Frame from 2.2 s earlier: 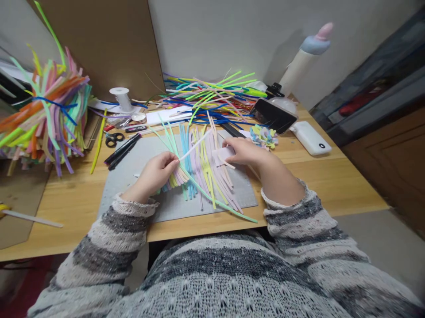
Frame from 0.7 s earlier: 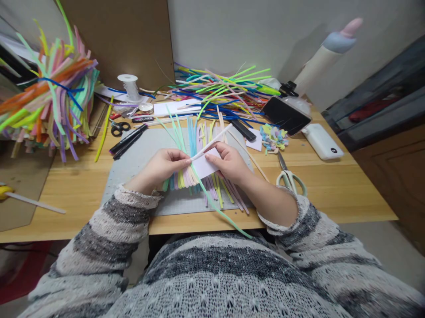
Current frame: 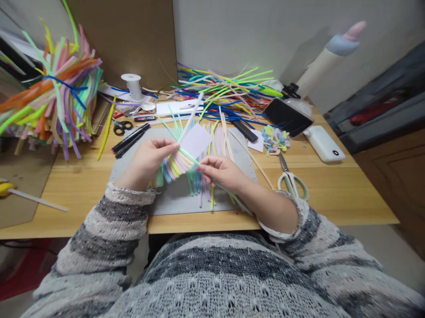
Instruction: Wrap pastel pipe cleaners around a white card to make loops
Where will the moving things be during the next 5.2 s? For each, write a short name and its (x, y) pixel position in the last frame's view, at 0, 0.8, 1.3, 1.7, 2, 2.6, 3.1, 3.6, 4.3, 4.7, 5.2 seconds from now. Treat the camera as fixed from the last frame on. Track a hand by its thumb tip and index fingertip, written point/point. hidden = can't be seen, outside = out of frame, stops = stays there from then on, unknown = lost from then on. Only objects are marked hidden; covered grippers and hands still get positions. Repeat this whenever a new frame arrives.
pastel pipe cleaner loops on a white stem: (176, 163) (179, 178) (183, 188) (181, 183) (184, 181) (181, 173) (178, 169) (176, 177) (184, 187) (183, 182) (184, 181)
small white card: (195, 142) (206, 167) (207, 192) (202, 182) (203, 174) (207, 155) (202, 148) (207, 167) (203, 190) (200, 179) hidden
left hand: (183, 148)/(178, 151) (189, 165)/(183, 167) (193, 187)/(193, 191) (190, 176)/(188, 180) (191, 171)/(190, 174) (191, 158)/(188, 161) (186, 153)/(181, 158) (186, 161)/(183, 165) (193, 182)/(194, 188) (191, 174)/(190, 177) (193, 172)/(191, 176)
right hand: (198, 168)/(200, 172) (203, 190)/(202, 185) (199, 180)/(203, 180) (200, 173)/(200, 175) (198, 176)/(201, 183) (204, 177)/(196, 169) (205, 179)/(199, 178) (200, 189)/(197, 186) (202, 176)/(206, 180) (201, 171)/(200, 176) (202, 173)/(199, 176)

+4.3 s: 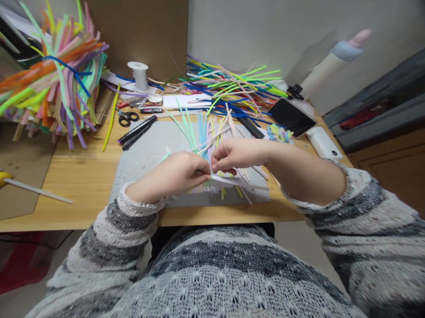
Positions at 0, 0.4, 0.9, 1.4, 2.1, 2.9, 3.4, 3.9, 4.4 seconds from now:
pastel pipe cleaner loops on a white stem: (199, 181) (197, 176) (198, 175) stops
small white card: (218, 185) (213, 174) hidden hidden hidden hidden hidden hidden hidden
left hand: (207, 177)/(207, 182) (204, 169)/(203, 172) (208, 166)/(204, 170) (213, 167)/(210, 167) (212, 164)/(208, 165) (212, 165)/(206, 171) (214, 165)/(208, 170) (214, 168)/(212, 164) (209, 171)/(203, 172)
right hand: (216, 171)/(221, 175) (216, 166)/(214, 171) stops

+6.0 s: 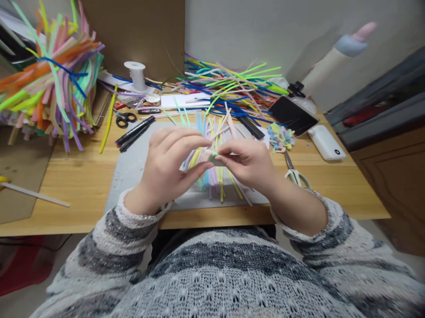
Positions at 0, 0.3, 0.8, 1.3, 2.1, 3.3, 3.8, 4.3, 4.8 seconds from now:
pastel pipe cleaner loops on a white stem: (199, 157) (197, 162) (187, 158) (191, 166) (192, 162) (201, 171) stops
small white card: (215, 150) (211, 146) (206, 140) (214, 147) (229, 148) (232, 145) stops
left hand: (212, 167)/(211, 155) (204, 164)/(203, 159) (194, 146)/(192, 146) (203, 153)/(198, 152) (199, 146)/(195, 147) (213, 159)/(207, 157) (209, 160)/(206, 161) stops
right hand: (218, 157)/(218, 160) (212, 161)/(209, 158) (237, 163)/(238, 162) (218, 149)/(216, 152) (233, 139)/(236, 135) (208, 164)/(208, 165) (209, 164)/(212, 165) (209, 164)/(209, 163) (211, 163)/(209, 163)

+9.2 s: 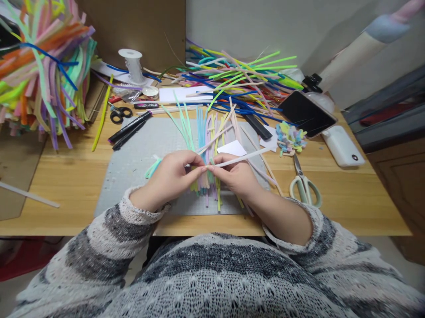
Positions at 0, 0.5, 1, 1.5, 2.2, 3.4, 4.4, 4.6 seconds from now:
pastel pipe cleaner loops on a white stem: (199, 178) (199, 178) (200, 178) (201, 179) (192, 175) (189, 171) (185, 170) (185, 171)
scissors with pale green and white handles: (300, 176) (300, 176) (300, 176) (300, 176) (300, 176) (234, 203) (207, 192) (209, 192)
left hand: (206, 169)/(203, 171) (205, 166)/(202, 169) (205, 164)/(201, 169) (208, 169)/(205, 171) (202, 162)/(198, 166) (195, 156)/(194, 159) stops
right hand: (207, 167)/(212, 170) (207, 167)/(209, 168) (207, 167)/(210, 166) (210, 167)/(213, 170) (287, 174)/(291, 180) (251, 214)/(225, 237) (220, 190)/(204, 219) (217, 190)/(206, 220)

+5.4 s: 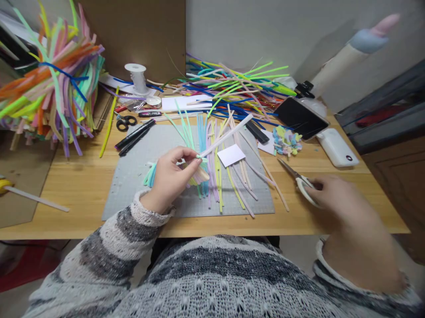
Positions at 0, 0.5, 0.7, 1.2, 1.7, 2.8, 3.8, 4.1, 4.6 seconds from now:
pastel pipe cleaner loops on a white stem: (195, 173) (203, 179) (201, 180) (203, 182) (208, 179) (204, 181) (203, 186) (203, 189) (201, 181)
left hand: (198, 161)/(198, 160) (207, 168)/(206, 168) (205, 167)/(204, 165) (208, 169)/(207, 165) (212, 175)/(215, 166) (206, 168)/(205, 169) (209, 172)/(206, 174) (211, 175)/(208, 177) (206, 173)/(203, 172)
right hand: (303, 186)/(307, 190) (212, 170)/(208, 166) (208, 168)/(206, 168) (209, 167)/(208, 169) (214, 162)/(216, 166) (209, 168)/(208, 166) (211, 172)/(209, 175) (214, 177)/(213, 182) (207, 175)/(208, 176)

